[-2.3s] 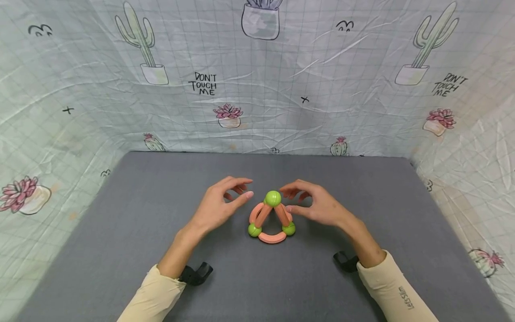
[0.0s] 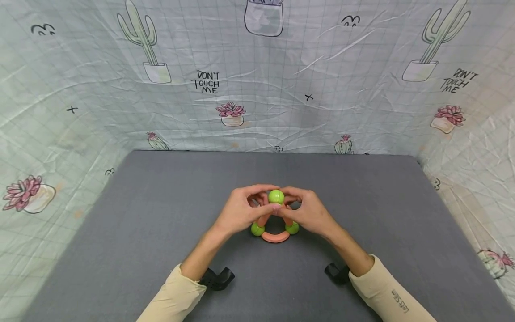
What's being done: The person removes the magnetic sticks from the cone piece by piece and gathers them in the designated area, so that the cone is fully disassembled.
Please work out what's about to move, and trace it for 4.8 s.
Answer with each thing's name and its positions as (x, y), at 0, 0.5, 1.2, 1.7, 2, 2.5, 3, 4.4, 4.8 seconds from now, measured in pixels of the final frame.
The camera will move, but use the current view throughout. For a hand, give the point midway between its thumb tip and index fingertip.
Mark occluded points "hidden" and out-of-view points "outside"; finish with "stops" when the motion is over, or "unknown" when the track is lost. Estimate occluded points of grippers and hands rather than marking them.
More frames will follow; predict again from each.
green magnetic ball: (276, 197) (276, 197) (277, 197) (270, 196) (267, 194) (254, 189) (245, 185) (220, 181) (214, 180)
left hand: (277, 200) (279, 201) (279, 201) (273, 199) (268, 197) (256, 189) (246, 186) (219, 182) (214, 181)

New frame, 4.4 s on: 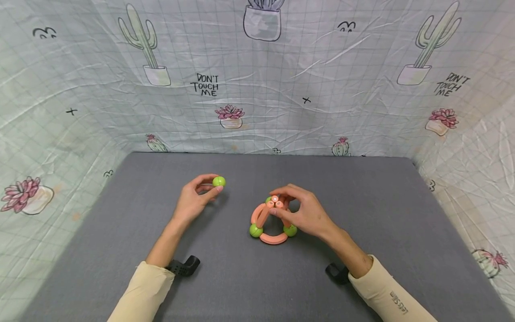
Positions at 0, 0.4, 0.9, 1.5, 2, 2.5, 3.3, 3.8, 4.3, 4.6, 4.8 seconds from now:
left hand: (218, 183) (213, 182) (209, 184) (207, 185) (206, 186) (217, 184) (246, 198) (256, 207) (262, 211) stops

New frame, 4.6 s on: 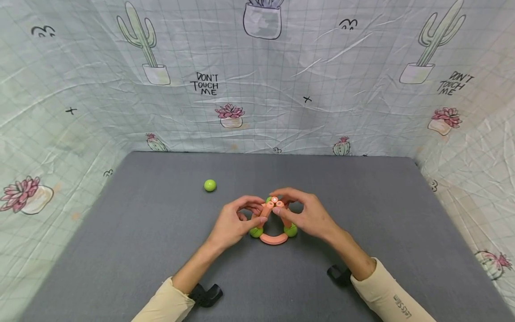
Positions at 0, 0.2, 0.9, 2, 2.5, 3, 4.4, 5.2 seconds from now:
straight orange magnetic stick: (265, 215) (265, 215) (256, 216) (242, 218) (236, 224) (234, 229) (244, 230) (244, 230)
left hand: (264, 211) (264, 211) (257, 214) (243, 221) (238, 226) (236, 231) (243, 213) (267, 199)

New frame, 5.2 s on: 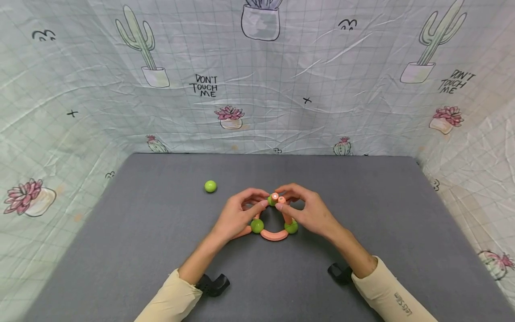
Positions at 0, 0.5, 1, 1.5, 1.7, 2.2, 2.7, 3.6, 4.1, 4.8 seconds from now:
straight orange magnetic stick: (286, 212) (287, 212) (288, 212) (291, 210) (292, 210) (293, 210) (295, 211) (301, 212) (309, 215) (314, 223)
straight orange magnetic stick: (275, 197) (275, 198) (275, 199) (277, 204) (276, 207) (275, 214) stops
left hand: (267, 200) (271, 199) (273, 199) (275, 205) (276, 210) (275, 219) (274, 225) stops
right hand: (274, 201) (277, 203) (279, 203) (284, 203) (286, 204) (289, 205) (292, 204) (301, 209) (309, 214) (316, 223)

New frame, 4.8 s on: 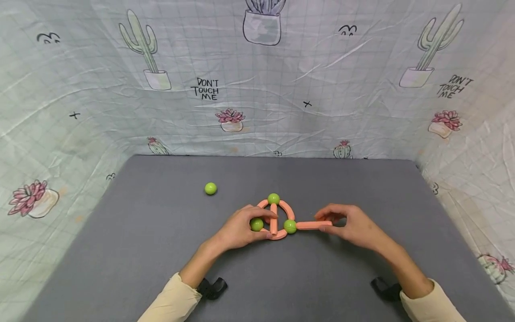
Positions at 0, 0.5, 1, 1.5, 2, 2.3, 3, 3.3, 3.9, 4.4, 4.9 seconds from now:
right hand: (316, 225) (316, 233) (314, 235) (312, 229) (303, 213) (295, 208) (283, 203) (276, 202) (273, 200) stops

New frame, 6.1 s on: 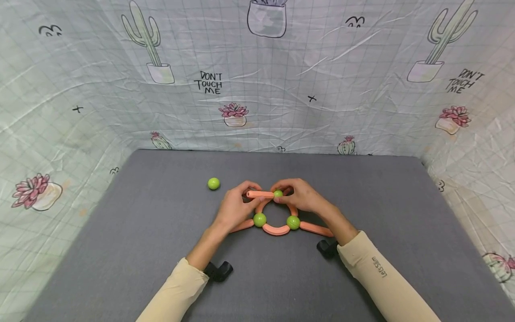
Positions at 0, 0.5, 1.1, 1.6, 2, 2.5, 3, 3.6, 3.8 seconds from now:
straight orange magnetic stick: (261, 194) (260, 193) (258, 192) (251, 192) (241, 193) (235, 194) (229, 195) (220, 198) (218, 198)
left hand: (261, 196) (261, 195) (259, 191) (250, 193) (242, 194) (234, 196) (226, 197) (218, 198) (215, 198)

